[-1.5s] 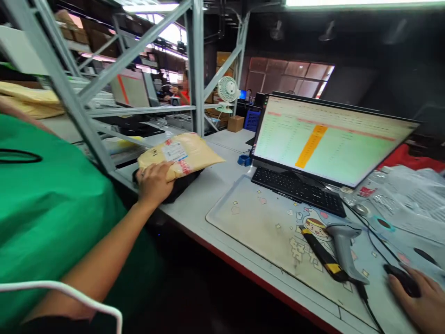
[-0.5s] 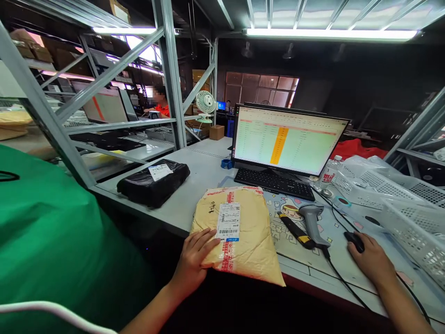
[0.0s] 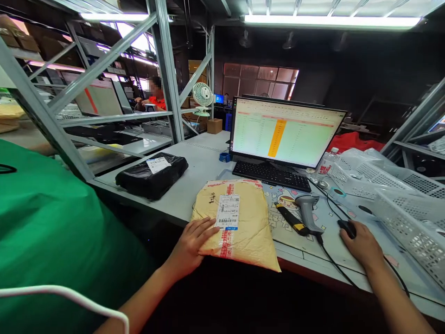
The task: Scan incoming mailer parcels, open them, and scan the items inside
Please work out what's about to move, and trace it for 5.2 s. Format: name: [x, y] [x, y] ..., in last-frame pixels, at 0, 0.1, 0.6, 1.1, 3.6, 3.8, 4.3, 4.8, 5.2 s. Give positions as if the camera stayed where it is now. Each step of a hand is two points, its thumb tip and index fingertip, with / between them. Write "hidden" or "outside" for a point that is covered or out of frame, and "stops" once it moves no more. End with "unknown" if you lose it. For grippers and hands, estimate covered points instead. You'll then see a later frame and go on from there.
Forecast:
yellow plastic mailer: [235, 223] [235, 220] [233, 218] [234, 217] [210, 180] [227, 201] [241, 220] [237, 222] [241, 218]
gray barcode scanner: [307, 212] [307, 212] [309, 205] [306, 199] [317, 214] stops
black and yellow utility knife: [291, 219] [291, 219] [291, 219] [291, 219] [285, 213] [305, 200] [274, 199] [250, 204] [288, 197]
black computer mouse: [347, 227] [348, 227] [355, 236] stops
left hand: [208, 242]/[218, 228] [215, 252]/[221, 226] [266, 268]/[262, 224] [270, 275]/[272, 240] [194, 181]/[193, 174] [191, 176]/[197, 175] [228, 199]/[226, 194] [229, 193]/[227, 194] [224, 193]/[224, 195]
right hand: [342, 227]/[348, 220] [343, 224]/[350, 216] [300, 212]/[312, 211] [306, 215]/[318, 223] [292, 219]/[290, 209] [308, 207]/[305, 198] [274, 201]/[271, 195] [252, 207]/[250, 198] [286, 201]/[287, 194]

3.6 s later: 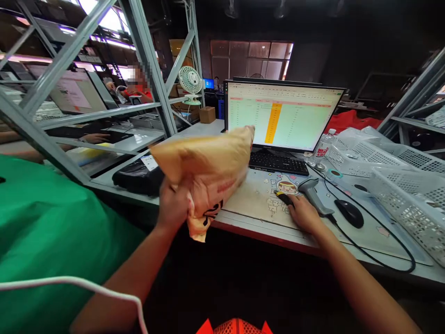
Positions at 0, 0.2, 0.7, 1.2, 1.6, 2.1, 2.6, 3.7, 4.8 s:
yellow plastic mailer: [207, 174] [227, 193] [242, 209] [238, 211] [242, 207] [239, 210] [233, 212] [229, 217] [222, 227]
black and yellow utility knife: [284, 199] [303, 186] [273, 187] [250, 193] [286, 183] [292, 194] [298, 206] stops
left hand: [192, 177]/[189, 169] [188, 171]/[194, 169] [228, 190]/[225, 186] [228, 184]/[227, 185] [224, 185]/[223, 187] [239, 184]/[238, 185] [237, 185]/[237, 187] [231, 182]/[230, 179] [232, 171]/[237, 167]
right hand: [291, 204]/[289, 194] [306, 191]/[303, 184] [272, 189]/[270, 183] [251, 196]/[249, 187] [285, 188]/[285, 181] [277, 192]/[276, 187] [240, 197]/[239, 190] [228, 196]/[231, 196] [240, 243]/[247, 251]

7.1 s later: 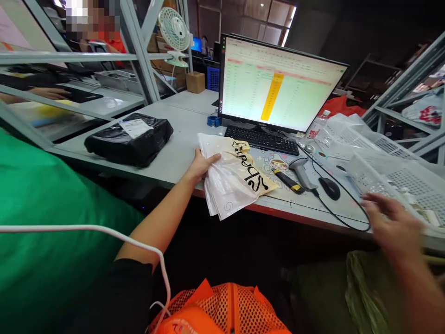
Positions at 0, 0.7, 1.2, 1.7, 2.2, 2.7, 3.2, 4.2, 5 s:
gray barcode scanner: [302, 173] [302, 173] [300, 169] [299, 165] [298, 163] [287, 162] [295, 164] hidden [314, 175]
white and yellow product pouch: [214, 202] [232, 191] [248, 180] [239, 188] [237, 190] [237, 192] [238, 192] [265, 153] [237, 205]
white and yellow product pouch: [235, 173] [238, 180] [220, 171] [206, 164] [204, 165] [205, 163] [213, 150] [188, 162] [249, 168]
left hand: [219, 154]/[206, 148] [220, 191]/[229, 187] [234, 133]/[232, 132] [262, 193]/[265, 181] [260, 192]/[262, 186] [266, 201]/[265, 188] [235, 221]/[247, 202] [182, 174]/[189, 168] [235, 154]/[226, 144]

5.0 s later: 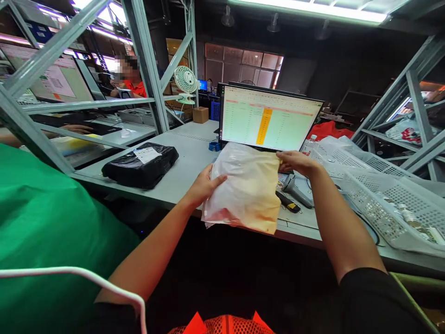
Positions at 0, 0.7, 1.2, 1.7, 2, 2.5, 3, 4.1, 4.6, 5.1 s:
black plastic mailer: [140, 164] [140, 164] [140, 164] [140, 164] [140, 164] [140, 164] [140, 164] [140, 164] [140, 164] [151, 164]
gray barcode scanner: [296, 190] [296, 190] [288, 183] [283, 178] [291, 179] [303, 190] stops
white and yellow product pouch: [233, 224] hidden hidden hidden hidden hidden hidden [289, 232] hidden hidden
white and yellow product pouch: [245, 187] [231, 193] [229, 196] [228, 197] [227, 199] [219, 196] [220, 197] [255, 195] hidden hidden
left hand: [229, 175]/[224, 166] [265, 232]/[261, 208] [266, 232]/[261, 209] unknown
right hand: [271, 155]/[272, 162] [280, 181]/[279, 183] [291, 193]/[295, 190] [285, 194]/[287, 194] [290, 187]/[295, 187] [279, 174]/[281, 168] [267, 172]/[267, 166] [305, 214]/[301, 213] unknown

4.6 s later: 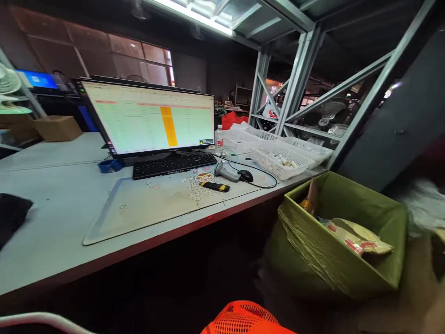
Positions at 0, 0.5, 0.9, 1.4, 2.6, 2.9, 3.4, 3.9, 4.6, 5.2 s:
black plastic mailer: [13, 215] outside [135, 200] [174, 205] [172, 202] [171, 204] [174, 205] [142, 181] [134, 195] [154, 195]
black and yellow utility knife: [216, 186] [216, 186] [216, 186] [216, 186] [216, 186] [216, 186] [216, 186] [210, 187] [149, 193] [207, 182]

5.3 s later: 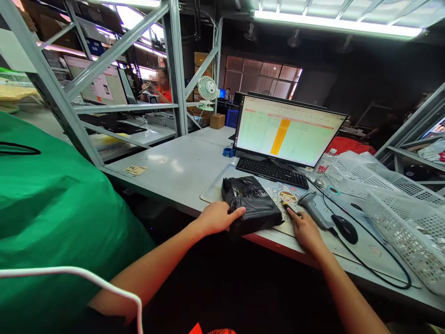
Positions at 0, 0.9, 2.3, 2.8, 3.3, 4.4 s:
black plastic mailer: [251, 203] [246, 202] [265, 304] outside hidden hidden
black and yellow utility knife: [287, 209] [298, 216] [298, 216] [298, 216] [298, 216] hidden
brown cardboard beauty box: hidden [248, 201] outside [242, 272] [248, 214] [254, 199]
left hand: [244, 209]/[225, 222] [257, 218]/[248, 219] outside [230, 298]/[231, 244] [224, 208]/[235, 201] [253, 185]/[244, 178]
right hand: [295, 219]/[289, 208] [243, 191]/[250, 177] [318, 305]/[316, 307] outside unknown

